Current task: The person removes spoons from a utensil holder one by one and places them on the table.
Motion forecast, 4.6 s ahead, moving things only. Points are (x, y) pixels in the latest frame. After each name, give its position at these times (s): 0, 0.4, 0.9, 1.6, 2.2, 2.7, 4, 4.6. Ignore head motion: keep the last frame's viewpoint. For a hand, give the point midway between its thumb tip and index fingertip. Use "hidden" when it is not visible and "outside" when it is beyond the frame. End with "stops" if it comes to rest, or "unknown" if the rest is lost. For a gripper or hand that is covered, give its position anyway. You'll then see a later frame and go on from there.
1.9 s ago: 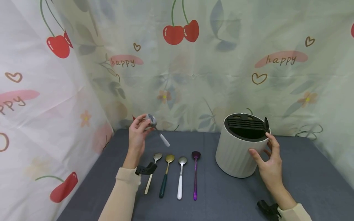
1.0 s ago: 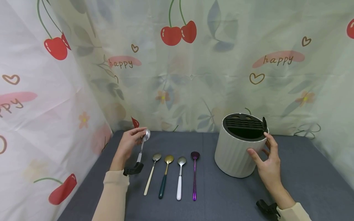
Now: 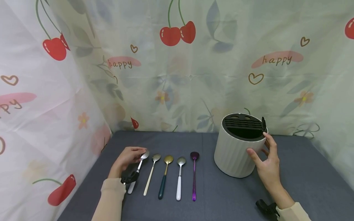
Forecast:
left hand: (147, 149) (148, 151) (147, 152) (145, 149) (149, 137) (159, 135) (202, 117) (218, 114)

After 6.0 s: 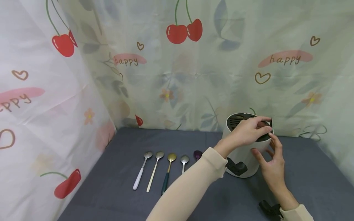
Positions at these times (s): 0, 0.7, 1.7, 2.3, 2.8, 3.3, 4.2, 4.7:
slender all-silver spoon: (271, 124) (272, 125) (258, 124) (231, 122) (215, 117) (201, 123) (163, 137) (146, 150)
left hand: (269, 123) (269, 123) (253, 115) (216, 106) (196, 105) (183, 108) (157, 117) (148, 128)

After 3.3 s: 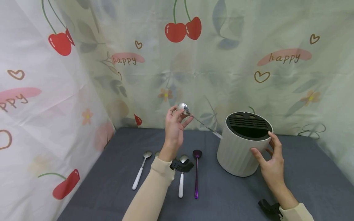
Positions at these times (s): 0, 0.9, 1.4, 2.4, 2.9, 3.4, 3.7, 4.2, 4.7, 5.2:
slender all-silver spoon: (200, 122) (162, 137) (145, 150) (132, 159) (130, 161) (129, 164) stops
left hand: (182, 108) (156, 116) (147, 127) (141, 140) (139, 145) (139, 147) (139, 147) (139, 147) (136, 144) (139, 137)

